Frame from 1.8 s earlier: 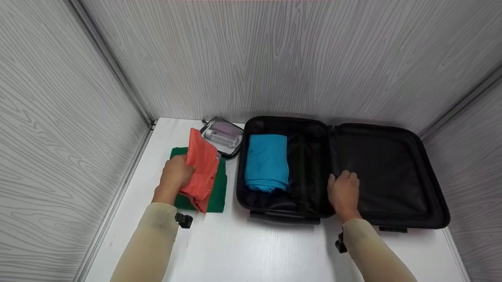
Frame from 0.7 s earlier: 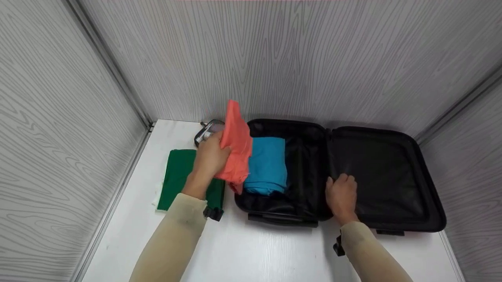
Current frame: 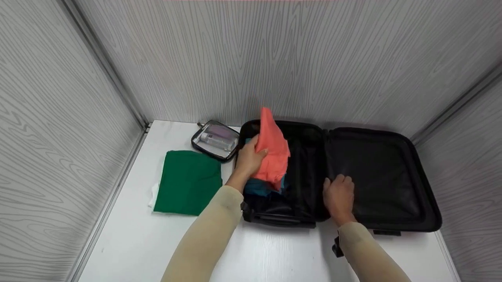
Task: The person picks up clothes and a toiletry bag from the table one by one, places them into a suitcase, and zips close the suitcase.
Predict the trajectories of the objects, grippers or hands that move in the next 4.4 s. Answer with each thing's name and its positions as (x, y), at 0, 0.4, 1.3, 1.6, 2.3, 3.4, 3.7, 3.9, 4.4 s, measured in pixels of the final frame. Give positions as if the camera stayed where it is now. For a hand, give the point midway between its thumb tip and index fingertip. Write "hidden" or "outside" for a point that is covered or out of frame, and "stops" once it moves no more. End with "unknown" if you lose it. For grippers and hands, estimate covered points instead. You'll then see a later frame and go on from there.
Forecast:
folded coral garment: (272, 153) (266, 162) (262, 165) stops
left hand: (262, 137) (253, 149) (262, 177) (259, 176) (253, 177) (188, 171) (173, 174) (168, 179) (164, 183)

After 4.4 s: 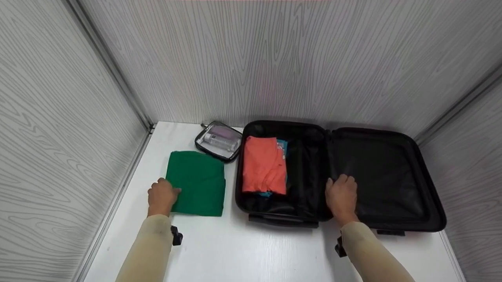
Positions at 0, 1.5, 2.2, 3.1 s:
folded green garment: (195, 184) (197, 182) (199, 184) (205, 177)
left hand: (168, 183) (170, 181) (179, 174) (194, 161)

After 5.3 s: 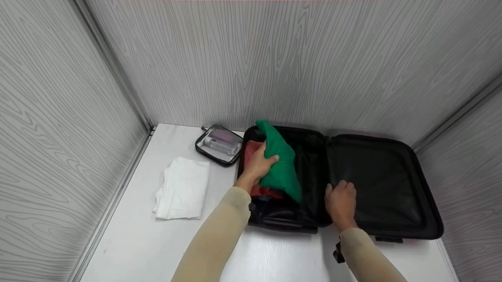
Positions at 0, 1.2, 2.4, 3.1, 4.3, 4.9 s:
folded green garment: (280, 164) (272, 172) stops
left hand: (270, 141) (256, 158) (263, 178) (262, 177) (220, 168) (170, 184)

